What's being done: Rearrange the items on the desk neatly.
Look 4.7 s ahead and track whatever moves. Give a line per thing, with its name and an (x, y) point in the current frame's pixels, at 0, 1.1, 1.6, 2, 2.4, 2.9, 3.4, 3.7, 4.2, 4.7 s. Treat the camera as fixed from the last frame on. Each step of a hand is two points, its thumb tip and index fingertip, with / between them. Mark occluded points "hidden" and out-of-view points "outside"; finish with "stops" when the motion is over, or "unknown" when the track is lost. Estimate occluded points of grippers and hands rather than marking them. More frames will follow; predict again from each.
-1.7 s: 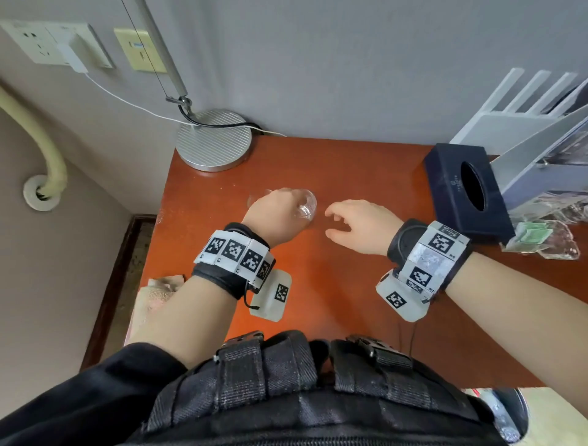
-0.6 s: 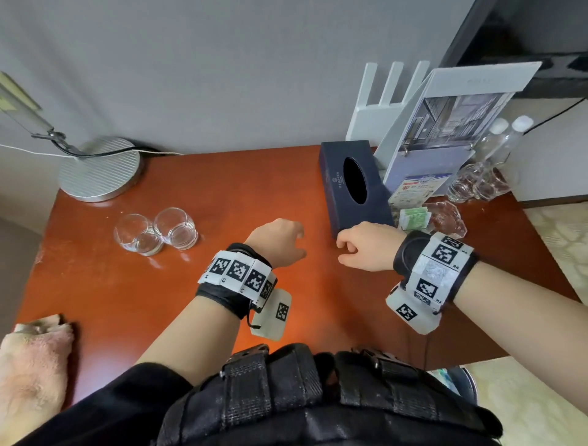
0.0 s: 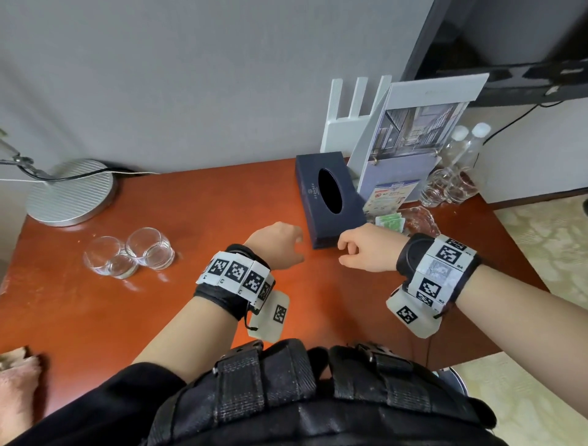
clear holder with green tea bags: (390, 223) (390, 223) (388, 229) (385, 232) (385, 231) (390, 232) (394, 220) (396, 220) (385, 245) (348, 260)
glass ashtray: (419, 222) (419, 222) (416, 224) (411, 228) (412, 226) (416, 228) (427, 216) (432, 221) (425, 243) (393, 255)
left hand: (304, 253)/(300, 240) (422, 228)/(412, 204) (404, 231)/(391, 205) (398, 233)/(387, 214) (399, 235)/(386, 218) (404, 236)/(392, 220) (410, 227)/(397, 206) (413, 226)/(401, 206) (405, 256)/(388, 235) (363, 277)/(349, 252)
right hand: (337, 256)/(337, 247) (457, 232)/(445, 207) (426, 240)/(411, 202) (419, 248)/(399, 207) (418, 246)/(404, 201) (424, 248)/(411, 206) (438, 238)/(421, 190) (445, 245)/(423, 193) (442, 270)/(412, 213) (407, 286)/(381, 221)

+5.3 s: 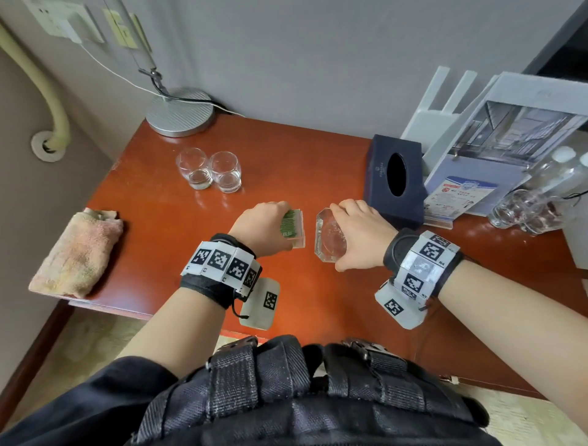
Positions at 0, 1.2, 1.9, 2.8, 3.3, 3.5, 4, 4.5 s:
clear holder with green tea bags: (291, 227) (232, 218) (145, 180) (118, 153) (132, 164) (139, 167) (146, 171) (149, 171)
glass ashtray: (333, 235) (268, 210) (171, 184) (125, 148) (148, 165) (153, 170) (158, 171) (160, 171)
left hand: (293, 244)/(288, 218) (234, 229)/(223, 207) (134, 190)/(132, 167) (99, 157)/(104, 138) (113, 162)/(121, 150) (119, 165)/(128, 153) (125, 165)/(138, 153) (128, 164)/(142, 152)
right hand: (331, 268)/(330, 201) (275, 237)/(256, 179) (170, 210)/(167, 152) (119, 172)/(131, 121) (142, 186)/(153, 143) (145, 190)/(160, 149) (153, 192)/(165, 151) (153, 191)/(166, 151)

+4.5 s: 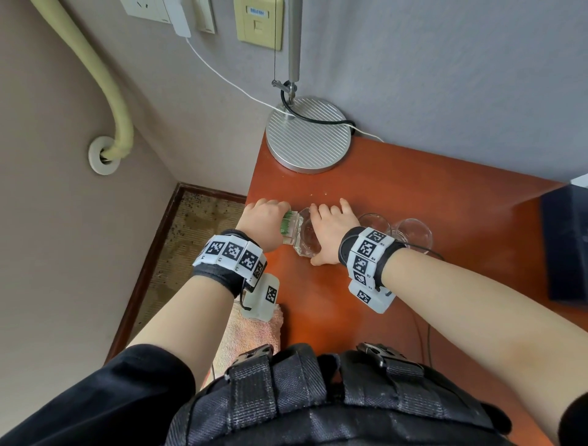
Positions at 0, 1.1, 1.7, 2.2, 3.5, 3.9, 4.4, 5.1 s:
clear holder with green tea bags: (288, 226) (261, 219) stops
left hand: (280, 229)/(289, 208) (327, 248)/(330, 231) (420, 303)/(406, 284) (534, 336)/(514, 309) outside outside outside outside
right hand: (309, 262)/(314, 202) (360, 271)/(362, 270) (458, 330)/(449, 311) (578, 370)/(554, 346) outside outside outside outside

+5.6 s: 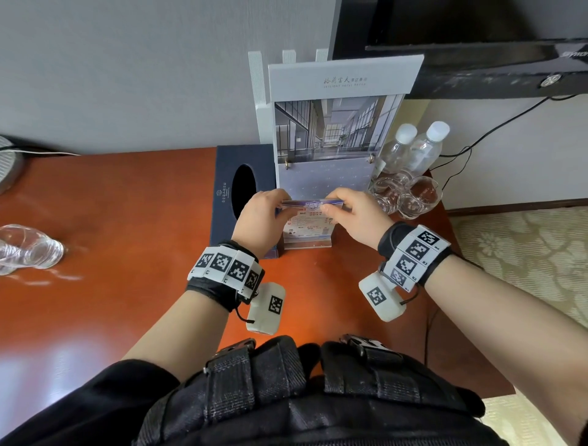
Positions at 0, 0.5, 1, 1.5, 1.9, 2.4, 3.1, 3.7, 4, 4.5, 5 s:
small acrylic sign with printed notice: (309, 223) (312, 206) (290, 213) (250, 240) (164, 259) (8, 283) outside outside outside outside outside
left hand: (295, 206)/(288, 205) (300, 182)/(289, 187) (272, 184)/(267, 195) (219, 214)/(217, 220) (115, 232)/(110, 243) outside outside outside outside outside outside
right hand: (322, 206)/(322, 206) (329, 182)/(331, 177) (310, 180)/(320, 173) (266, 204)/(274, 199) (174, 221)/(184, 217) (8, 244)/(21, 240) outside outside outside outside outside

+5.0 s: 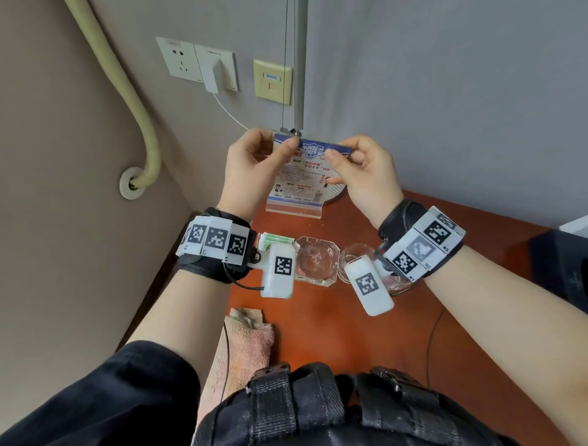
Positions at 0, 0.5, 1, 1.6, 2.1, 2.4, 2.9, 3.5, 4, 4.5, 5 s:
small acrylic sign with printed notice: (302, 177) (286, 197) (283, 209) (278, 213) (281, 216) stops
left hand: (296, 139)/(287, 149) (277, 170)/(272, 175) (273, 184)/(268, 189) (267, 190)/(262, 194) (263, 178)/(255, 169) (310, 198)/(310, 183) (361, 279)/(357, 273) (478, 344)/(466, 330) (555, 372)/(540, 358) (542, 363)/(528, 347) outside/(582, 357)
right hand: (327, 152)/(335, 151) (302, 186)/(306, 185) (297, 199)/(302, 199) (292, 206)/(296, 206) (299, 216)/(302, 199) (322, 226)/(323, 205) (369, 301)/(367, 295) (506, 369)/(498, 357) outside/(579, 388) (578, 397)/(565, 385) outside

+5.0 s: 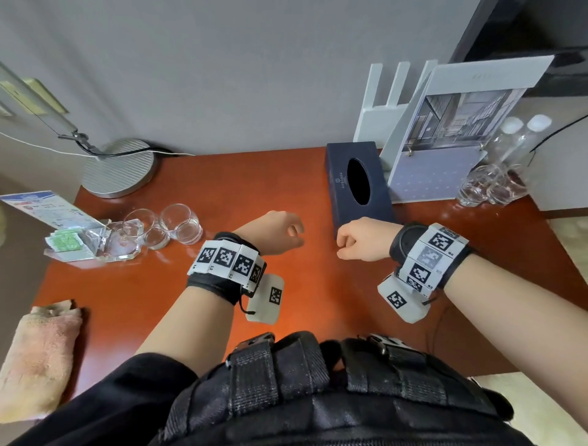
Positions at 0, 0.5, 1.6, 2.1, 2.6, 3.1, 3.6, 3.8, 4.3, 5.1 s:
clear drinking glass: (477, 186) (477, 186) (477, 186) (478, 187) (475, 199) (475, 201) (481, 183) (480, 175) (477, 172) (414, 199)
clear drinking glass: (508, 185) (508, 185) (508, 185) (507, 188) (503, 192) (502, 193) (511, 187) (513, 184) (523, 183) (460, 202)
left hand: (305, 238)/(304, 233) (419, 232)/(414, 229) (513, 183)/(498, 156) (503, 187)/(493, 160) (496, 206)/(490, 175) (500, 208)/(489, 178) (510, 191)/(496, 159) (514, 185)/(499, 151) (521, 186)/(502, 147) (449, 216)/(430, 178)
right hand: (337, 250)/(339, 247) (455, 240)/(452, 236) (533, 183)/(536, 156) (509, 187)/(514, 162) (503, 199)/(503, 170) (503, 201)/(500, 174) (513, 197)/(510, 168) (517, 197)/(513, 164) (528, 195)/(527, 149) (465, 220)/(455, 169)

